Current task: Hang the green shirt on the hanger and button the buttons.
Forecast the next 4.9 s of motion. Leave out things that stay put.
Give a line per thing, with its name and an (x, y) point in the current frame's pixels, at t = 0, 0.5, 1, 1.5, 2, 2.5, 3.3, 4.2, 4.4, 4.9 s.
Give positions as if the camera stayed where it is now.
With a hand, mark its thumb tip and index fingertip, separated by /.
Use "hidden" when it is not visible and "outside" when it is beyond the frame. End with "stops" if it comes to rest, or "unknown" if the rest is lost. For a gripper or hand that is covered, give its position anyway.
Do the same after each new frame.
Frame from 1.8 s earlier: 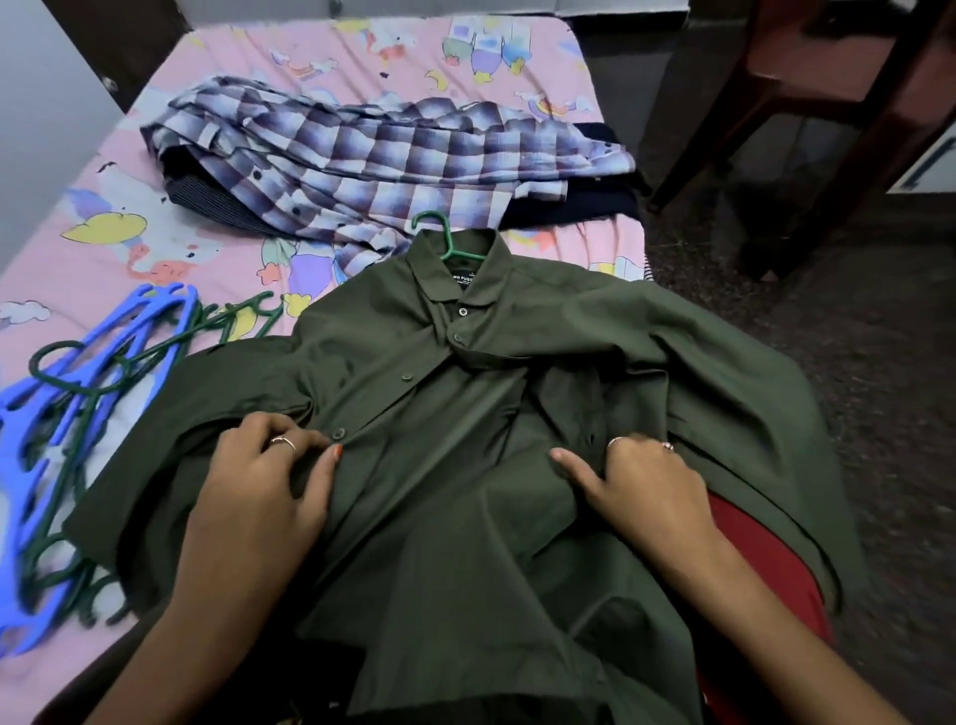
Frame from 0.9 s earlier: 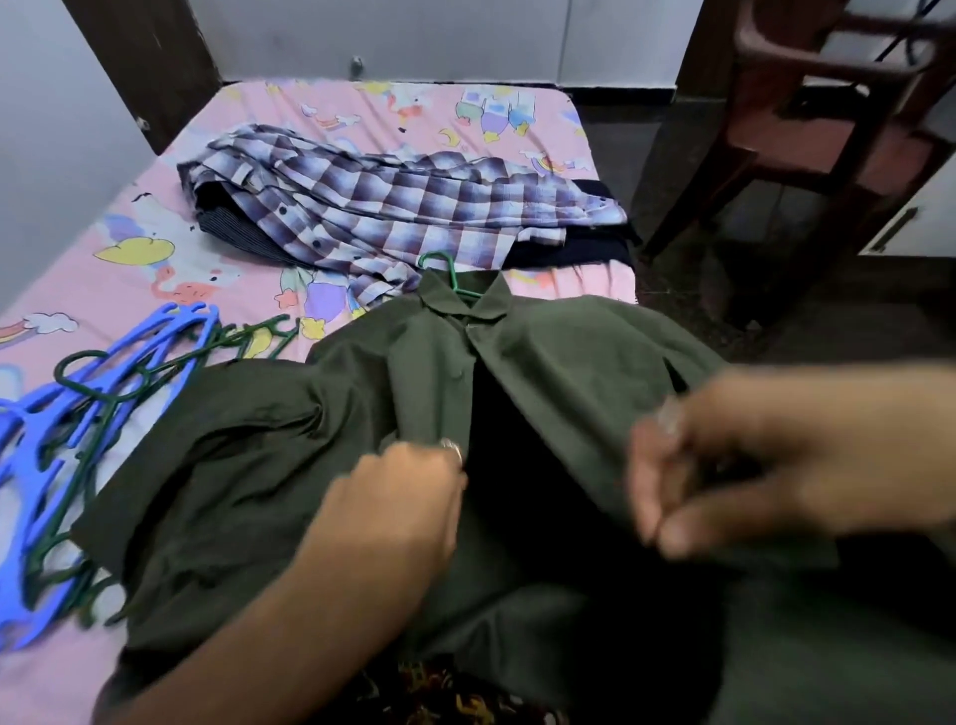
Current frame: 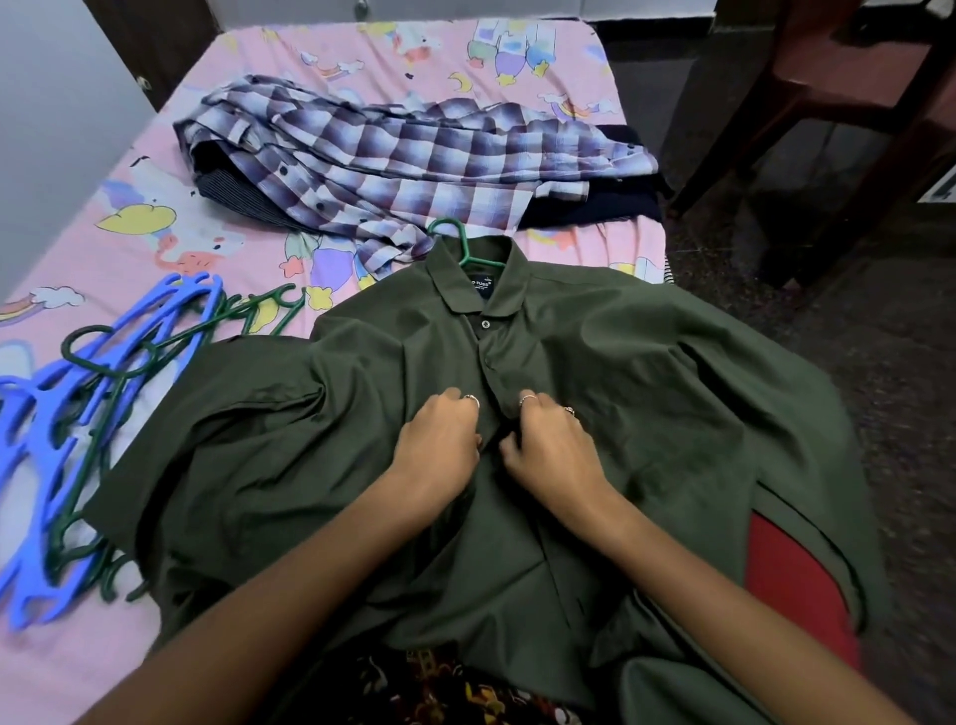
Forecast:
dark green button-up shirt: (485, 463) (490, 458) (492, 456) (497, 453) (500, 449) (501, 445) (506, 440) (505, 439) (504, 446) (500, 447)
left hand: (479, 427)/(469, 418) (476, 419)/(478, 421) (493, 411)/(497, 396) (499, 416)/(512, 397) (503, 404)/(506, 394) (508, 391)/(510, 381) (517, 382)/(529, 390) (537, 356)/(537, 371) (534, 359)/(535, 374) (464, 417)/(478, 419)
right hand: (516, 428)/(521, 409) (504, 412)/(509, 415) (506, 408)/(513, 403) (509, 415)/(511, 417) (513, 404)/(513, 399) (534, 382)/(516, 392) (521, 389)/(530, 387) (523, 406)/(575, 396) (523, 485)/(560, 433) (590, 442)/(588, 438)

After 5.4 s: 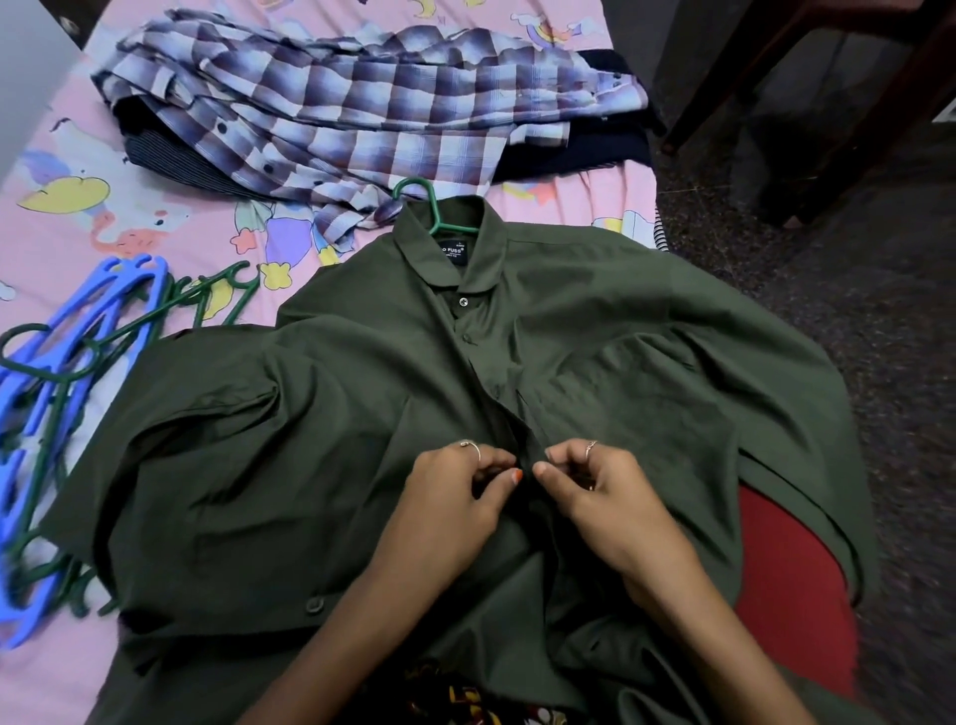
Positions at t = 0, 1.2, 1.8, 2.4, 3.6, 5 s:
left hand: (517, 466)/(518, 450) (499, 491)/(504, 485) (522, 471)/(525, 454) (514, 452)/(524, 443) (509, 441)/(515, 431) (531, 305)/(528, 314)
right hand: (531, 463)/(536, 479) (512, 475)/(527, 480) (515, 453)/(529, 462) (521, 448)/(516, 457) (514, 442)/(518, 444) (541, 308)/(564, 307)

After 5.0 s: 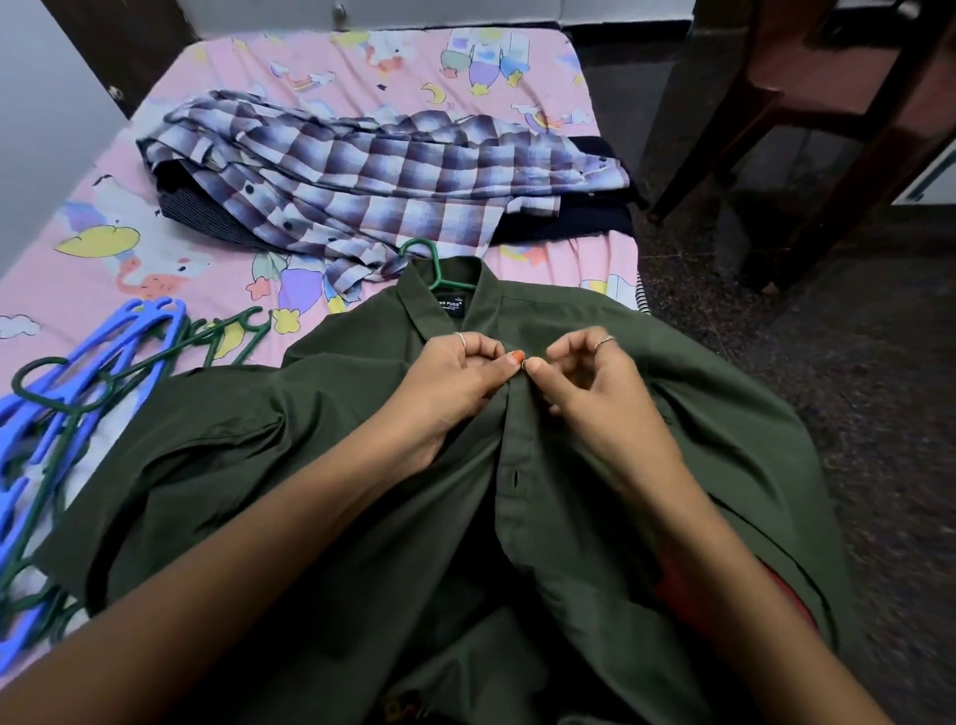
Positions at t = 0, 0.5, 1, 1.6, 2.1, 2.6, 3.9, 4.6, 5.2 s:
left hand: (519, 356)/(516, 364) (524, 326)/(516, 332) (468, 458)/(483, 455) (522, 478)/(535, 466) (523, 456)/(530, 450) (514, 457)/(527, 433) (518, 454)/(523, 437) (515, 472)/(528, 464) (545, 427)/(549, 440)
right hand: (528, 359)/(548, 359) (553, 442)/(552, 406) (554, 472)/(553, 472) (531, 466)/(540, 476) (546, 454)/(552, 463) (526, 465)/(536, 464) (542, 451)/(521, 450) (523, 471)/(527, 476) (549, 443)/(561, 448)

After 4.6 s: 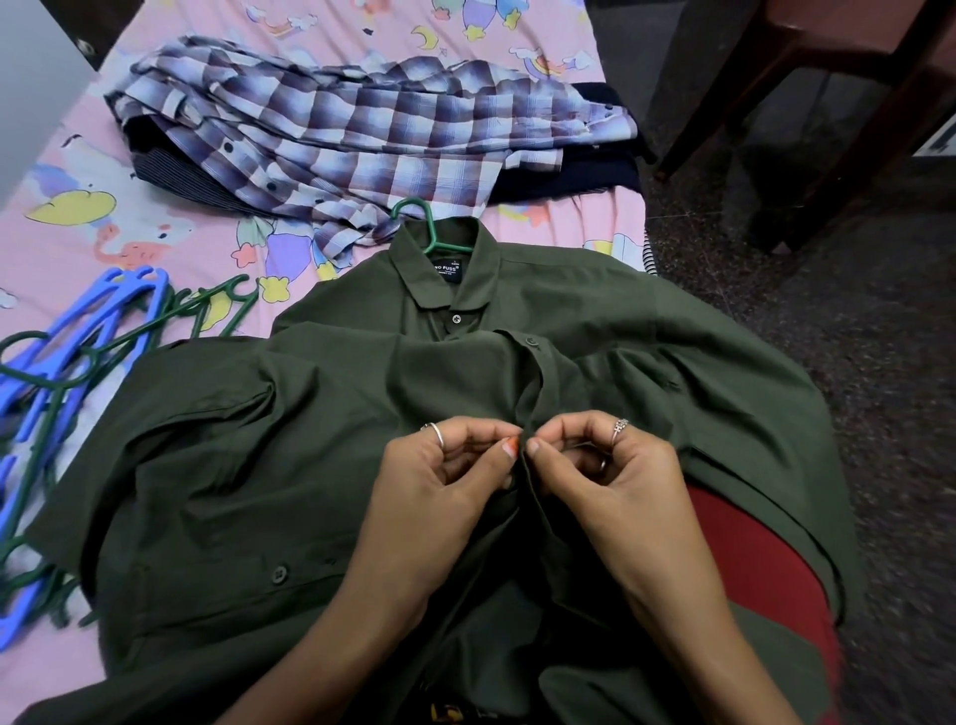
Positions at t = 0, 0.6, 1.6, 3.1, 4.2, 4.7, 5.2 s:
left hand: (516, 445)/(530, 436) (547, 397)/(551, 410) (545, 246)/(541, 270) (478, 364)/(472, 354) (536, 414)/(548, 397) (534, 419)/(544, 398) (537, 412)/(544, 396)
right hand: (524, 443)/(529, 449) (552, 414)/(565, 419) (550, 396)/(562, 409) (595, 378)/(603, 385) (550, 413)/(557, 409) (532, 417)/(545, 408) (534, 423)/(540, 412)

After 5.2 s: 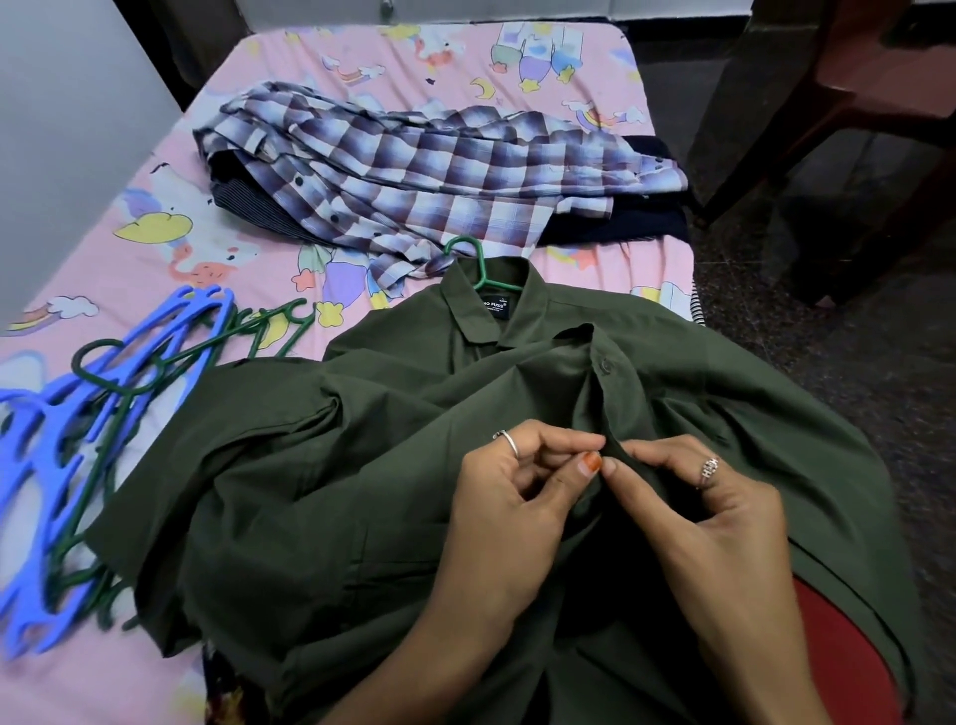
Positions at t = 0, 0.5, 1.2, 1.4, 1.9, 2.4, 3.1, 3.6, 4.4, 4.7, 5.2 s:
dark green button-up shirt: (515, 493) (505, 484) (496, 499) (496, 499) (495, 497) (495, 503) (497, 505) (502, 583) (505, 599) (506, 596) (499, 565)
left hand: (596, 459)/(607, 445) (584, 458)/(589, 459) (564, 457)/(574, 454) (563, 449)/(581, 461) (568, 423)/(578, 442) (579, 319)/(579, 350) (515, 426)/(491, 439) (548, 462)/(579, 382) outside outside (702, 689)/(672, 662)
right hand: (594, 471)/(603, 460) (583, 459)/(583, 455) (568, 458)/(567, 474) (564, 458)/(566, 467) (579, 434)/(576, 441) (583, 426)/(590, 441) (693, 405)/(690, 416) (856, 581)/(756, 510) (753, 652)/(763, 683) (774, 665)/(809, 685) (740, 649)/(755, 672)

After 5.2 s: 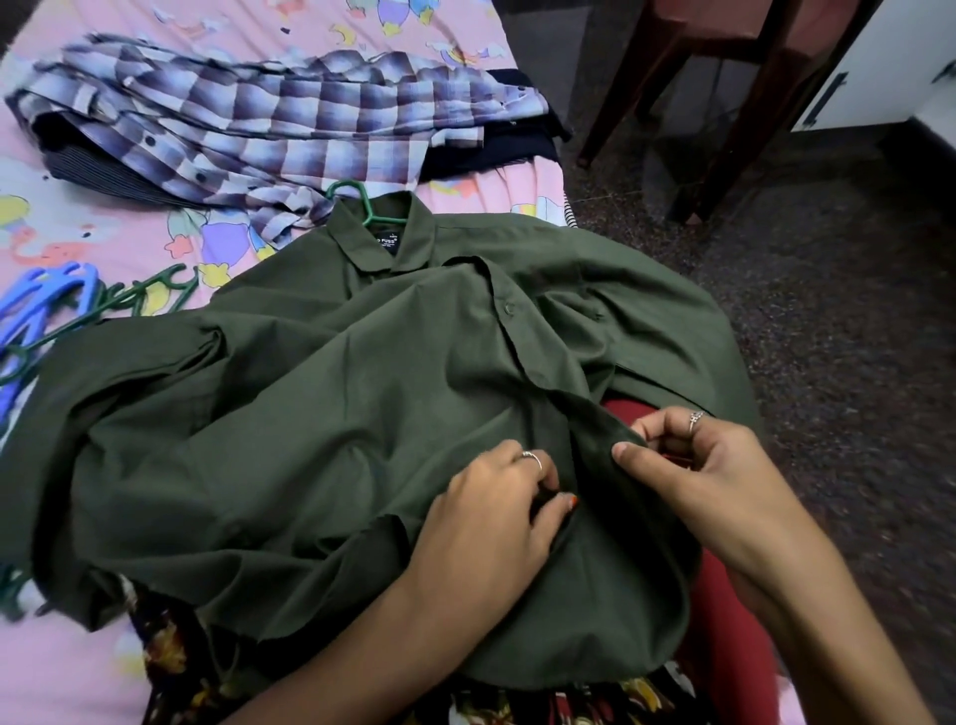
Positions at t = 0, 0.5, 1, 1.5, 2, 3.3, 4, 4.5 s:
dark green button-up shirt: (406, 433) (396, 434) (381, 424) (373, 398) (378, 396) (380, 408) (366, 378) (389, 367)
left hand: (583, 482)/(561, 474) (536, 467)/(526, 477) (466, 411)/(476, 391) (466, 361)/(479, 325) (448, 334)/(445, 314) (410, 321)/(427, 324) (403, 350)/(392, 359) (251, 305)/(209, 323)
right hand: (607, 444)/(618, 457) (567, 421)/(585, 429) (462, 400)/(468, 392) (460, 356)/(457, 351) (453, 332)/(441, 326) (407, 331)/(410, 336) (400, 344)/(423, 334) (381, 213)/(391, 203)

